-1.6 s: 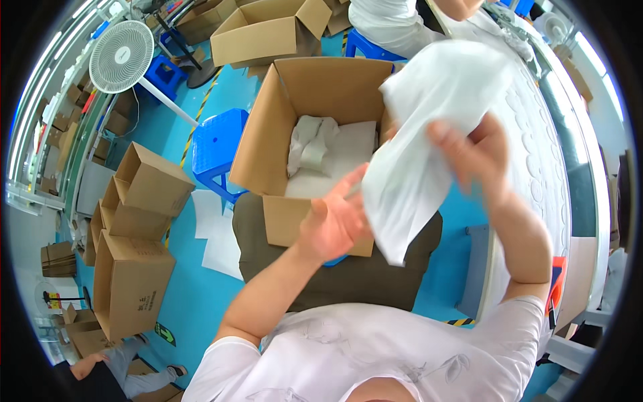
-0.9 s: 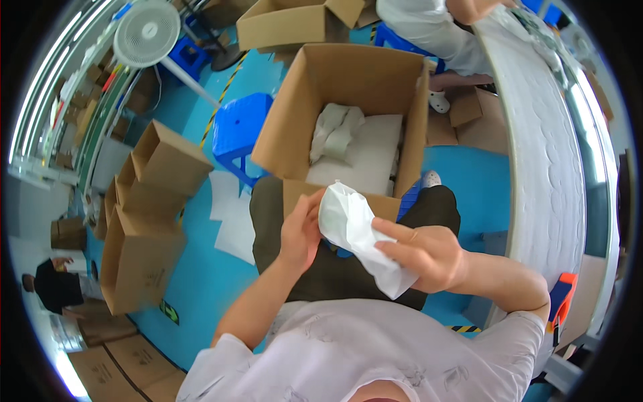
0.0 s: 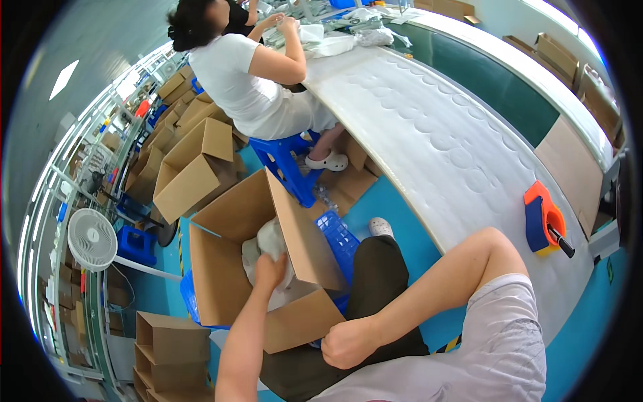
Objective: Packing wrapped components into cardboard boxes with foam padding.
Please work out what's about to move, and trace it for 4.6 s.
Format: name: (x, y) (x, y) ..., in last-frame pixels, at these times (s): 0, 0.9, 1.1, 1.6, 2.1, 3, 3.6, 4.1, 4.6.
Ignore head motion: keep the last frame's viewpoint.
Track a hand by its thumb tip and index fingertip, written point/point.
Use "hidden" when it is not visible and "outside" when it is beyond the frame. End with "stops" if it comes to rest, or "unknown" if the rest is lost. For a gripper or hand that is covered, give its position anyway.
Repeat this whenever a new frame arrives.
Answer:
left hand: (284, 253)/(273, 258) (285, 254)/(282, 256) (284, 257)/(274, 266) (284, 284)/(281, 294) (282, 283)/(279, 295) (246, 306)/(263, 298) outside unknown
right hand: (340, 356)/(336, 349) (359, 346)/(360, 342) (361, 340)/(361, 337) (306, 293)/(300, 300) (444, 346)/(565, 186) (484, 303)/(539, 231) (456, 300)/(490, 257) (471, 271)/(492, 247) (513, 229)/(528, 221)

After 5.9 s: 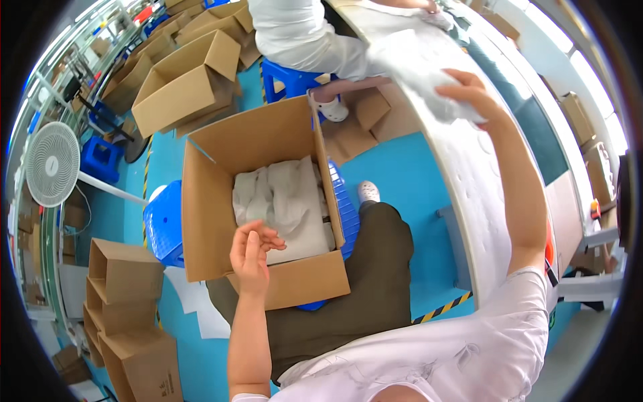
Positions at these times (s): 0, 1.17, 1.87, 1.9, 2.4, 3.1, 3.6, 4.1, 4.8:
white foam-wrapped component: (422, 75) (280, 209) (398, 129) (312, 188) (324, 175) (295, 182) stops
left hand: (262, 234)/(266, 224) (268, 229)/(262, 233) (278, 230)/(277, 232) (270, 237)/(269, 239) (275, 237)/(274, 237) (271, 238)/(269, 237) (270, 236)/(266, 237) (290, 218)/(282, 205) (293, 225)/(287, 203)
right hand: (440, 93)/(432, 78) (285, 226)/(282, 217) (349, 159)/(350, 157) (334, 173)/(335, 170) (315, 177)/(318, 175) (269, 216)/(270, 209) (333, 296)/(349, 285) (362, 284)/(363, 271) (362, 284)/(362, 272)

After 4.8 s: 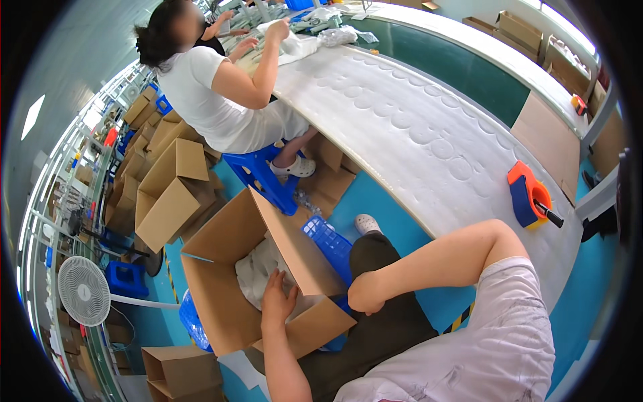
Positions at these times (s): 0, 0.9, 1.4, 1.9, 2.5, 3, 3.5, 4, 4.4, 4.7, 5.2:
white foam-wrapped component: hidden (359, 65) (358, 93) (269, 282) (288, 236) (306, 237) (320, 238) (303, 232) (291, 220) (310, 222) (312, 227)
left hand: (296, 287)/(284, 271) (293, 288)/(284, 274) (268, 280)/(262, 273) (276, 304)/(230, 285) (322, 280)/(315, 259) (321, 275)/(316, 248) (327, 281)/(324, 271) (323, 285)/(321, 279) (318, 286)/(314, 280) stops
right hand: (371, 314)/(369, 303) (359, 75)/(367, 71) (356, 94)/(364, 81) (283, 282)/(274, 259) (286, 248)/(285, 236) (305, 242)/(308, 230) (304, 237)/(308, 226) (300, 243)/(306, 234) (287, 233)/(287, 226) (313, 235)/(313, 227) (316, 235)/(312, 229)

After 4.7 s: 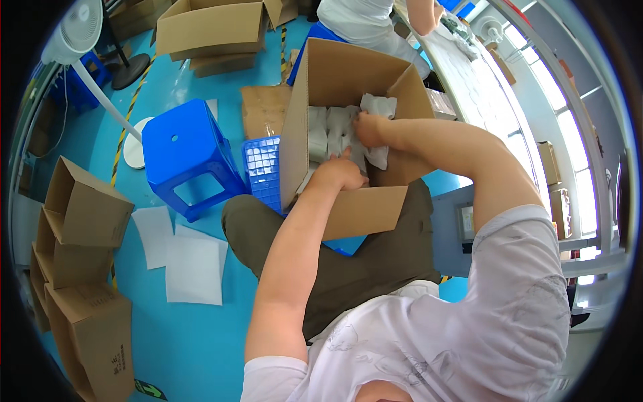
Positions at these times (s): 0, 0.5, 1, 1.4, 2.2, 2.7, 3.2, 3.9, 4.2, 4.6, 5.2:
white foam-wrapped component: (377, 129) (370, 134) (365, 134) (364, 135) (365, 139) (367, 139) (363, 140) (371, 146) (362, 146) stops
left hand: (367, 181)/(352, 171) (367, 182)/(350, 172) (364, 179)/(348, 171) (362, 182)/(350, 169) (357, 184)/(356, 169) (361, 182)/(354, 167) (345, 161)/(351, 152) (350, 150)/(350, 137) (341, 171)/(349, 142) (349, 167)/(348, 162) (344, 150)/(343, 146)
right hand: (371, 140)/(373, 135) (369, 142)/(367, 135) (363, 144)/(358, 136) (371, 135)/(367, 130) (352, 120)/(353, 116) (352, 119)/(352, 114) (362, 123)/(360, 122) (360, 126)/(359, 122) (349, 125)/(350, 123) (352, 125)/(350, 122) (351, 132)/(348, 124)

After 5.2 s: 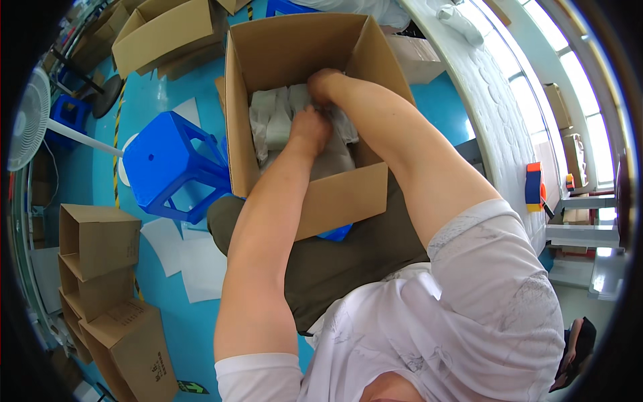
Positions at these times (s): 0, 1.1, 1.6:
left hand: (320, 126)/(318, 120) (313, 131)/(311, 130) (316, 177)/(321, 162)
right hand: (325, 103)/(322, 95) (325, 65)/(326, 50) (461, 120)/(459, 115)

